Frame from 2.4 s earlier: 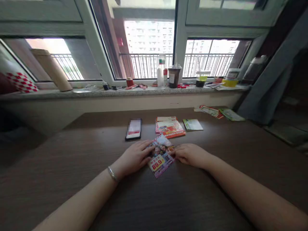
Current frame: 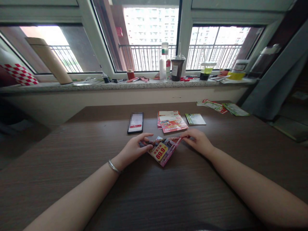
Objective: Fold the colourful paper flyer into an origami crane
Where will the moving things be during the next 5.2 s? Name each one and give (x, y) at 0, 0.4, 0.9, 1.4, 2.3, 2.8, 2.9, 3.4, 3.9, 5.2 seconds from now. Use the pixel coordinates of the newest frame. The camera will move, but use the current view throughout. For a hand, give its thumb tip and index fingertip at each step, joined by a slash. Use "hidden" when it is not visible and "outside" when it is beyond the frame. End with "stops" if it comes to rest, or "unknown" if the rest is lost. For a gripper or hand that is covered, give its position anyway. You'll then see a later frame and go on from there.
colourful square paper flyer: (164, 148) (164, 136) (165, 136) (164, 143) (167, 146) (166, 145) (166, 145) (168, 146) (169, 150) (168, 147)
left hand: (152, 146)/(153, 136) (147, 139)/(148, 135) (144, 135)/(143, 142) (147, 141)/(144, 147) (151, 149)/(156, 146) (152, 152)/(158, 151) (152, 152)/(159, 151) (153, 154)/(160, 153) (154, 156)/(163, 156) (157, 159)/(170, 156)
right hand: (183, 138)/(181, 139) (185, 133)/(184, 133) (185, 131)/(185, 131) (182, 140)/(181, 138) (180, 158)/(174, 147) (181, 146)/(176, 147) (181, 145)/(176, 146) (181, 144)/(181, 147) (178, 144)/(177, 143) (174, 150)/(170, 147)

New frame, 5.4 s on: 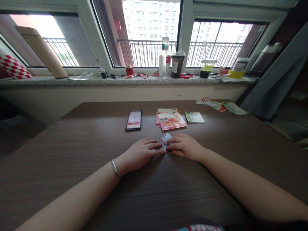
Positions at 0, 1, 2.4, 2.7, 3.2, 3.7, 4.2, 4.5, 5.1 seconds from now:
left hand: (154, 153)/(167, 152) (154, 155)/(167, 150) (142, 150)/(150, 154) (138, 151)/(148, 155) (139, 152)/(148, 155) (148, 154)/(159, 151) (148, 152)/(157, 152) (145, 152)/(153, 154) (141, 152)/(144, 158)
right hand: (171, 153)/(166, 150) (171, 151)/(165, 150) (189, 147)/(181, 152) (193, 146)/(186, 152) (197, 143)/(196, 148) (176, 152)/(166, 150) stops

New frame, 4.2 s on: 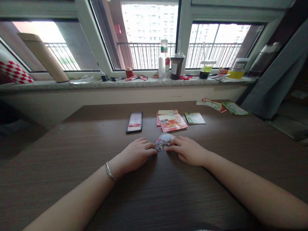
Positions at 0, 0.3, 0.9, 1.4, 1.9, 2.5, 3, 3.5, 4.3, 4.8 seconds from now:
colourful square paper flyer: (164, 143) (163, 143) (164, 144) (163, 148) (166, 148) (163, 154) (163, 154) (162, 152) (168, 145) (169, 146)
left hand: (149, 154)/(158, 154) (146, 155)/(154, 157) (142, 154)/(145, 161) (153, 156)/(161, 146) (157, 161)/(164, 155) (153, 164)/(161, 152) (158, 163)/(158, 163) (155, 153)/(157, 154) (158, 161)/(160, 160) (158, 161)/(162, 158)
right hand: (177, 154)/(165, 149) (178, 154)/(166, 150) (179, 153)/(167, 150) (180, 154)/(168, 155) (169, 163)/(167, 143) (171, 169)/(165, 152) (171, 165)/(167, 155) (172, 161)/(169, 159) (177, 143)/(182, 145) (178, 144)/(178, 130)

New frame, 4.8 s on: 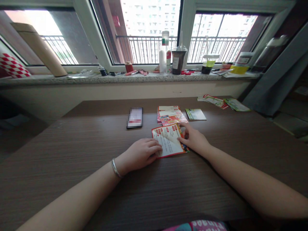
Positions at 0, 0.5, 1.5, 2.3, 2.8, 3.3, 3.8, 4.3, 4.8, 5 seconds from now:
colourful square paper flyer: (169, 141) (167, 142) (164, 149) (165, 148) (168, 155) (171, 156) (172, 157) stops
left hand: (159, 156)/(163, 152) (158, 156)/(164, 146) (158, 168)/(163, 143) (158, 160)/(165, 148) (157, 167)/(167, 149) (158, 165)/(168, 154) (155, 159)/(165, 152) (155, 159)/(167, 152) (155, 157)/(163, 144) (156, 157)/(166, 148)
right hand: (179, 139)/(178, 125) (177, 143)/(174, 140) (175, 165)/(166, 152) (175, 156)/(167, 157) (180, 155)/(174, 158) (178, 147)/(182, 152) (177, 143)/(176, 145) (172, 144)/(170, 143) stops

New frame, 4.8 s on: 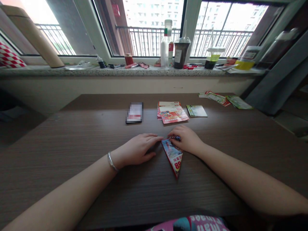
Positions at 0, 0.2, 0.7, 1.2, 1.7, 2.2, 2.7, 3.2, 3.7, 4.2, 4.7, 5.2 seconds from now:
colourful square paper flyer: (173, 153) (173, 154) (172, 152) (171, 152) (170, 153) (168, 154) (168, 155) (163, 156) (164, 157) (169, 158) (166, 156) (163, 155)
left hand: (155, 153)/(164, 140) (156, 153)/(166, 144) (157, 152)/(166, 144) (157, 152)/(166, 144) (157, 151)/(163, 142) (159, 151)/(164, 143) (161, 149)/(163, 141) (162, 148)/(158, 141) (162, 147)/(157, 142) (162, 146)/(162, 141) (162, 144)/(160, 147) (162, 140)/(158, 146)
right hand: (171, 140)/(169, 138) (171, 140)/(169, 140) (173, 139)/(171, 141) (174, 143)/(168, 143) (171, 145)/(165, 143) (171, 144)/(166, 139) (169, 145)/(166, 140) (166, 146)/(167, 142) (165, 146)/(165, 141) (165, 144)/(170, 142) (165, 143)/(167, 140) (167, 143)/(168, 140)

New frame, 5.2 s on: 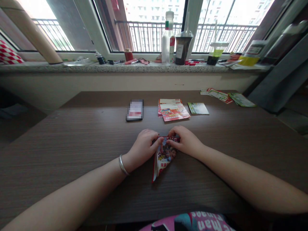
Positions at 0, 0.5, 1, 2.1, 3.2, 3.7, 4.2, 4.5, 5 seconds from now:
colourful square paper flyer: (165, 154) (164, 153) (164, 150) (163, 148) (162, 150) (162, 150) (162, 150) (162, 150) (159, 148)
left hand: (163, 139)/(159, 145) (164, 139)/(158, 146) (164, 139)/(159, 144) (161, 136)/(157, 142) (163, 137)/(160, 138) (163, 136)/(161, 134) (162, 136)/(160, 137) (162, 137)/(161, 132) (159, 136)/(158, 135)

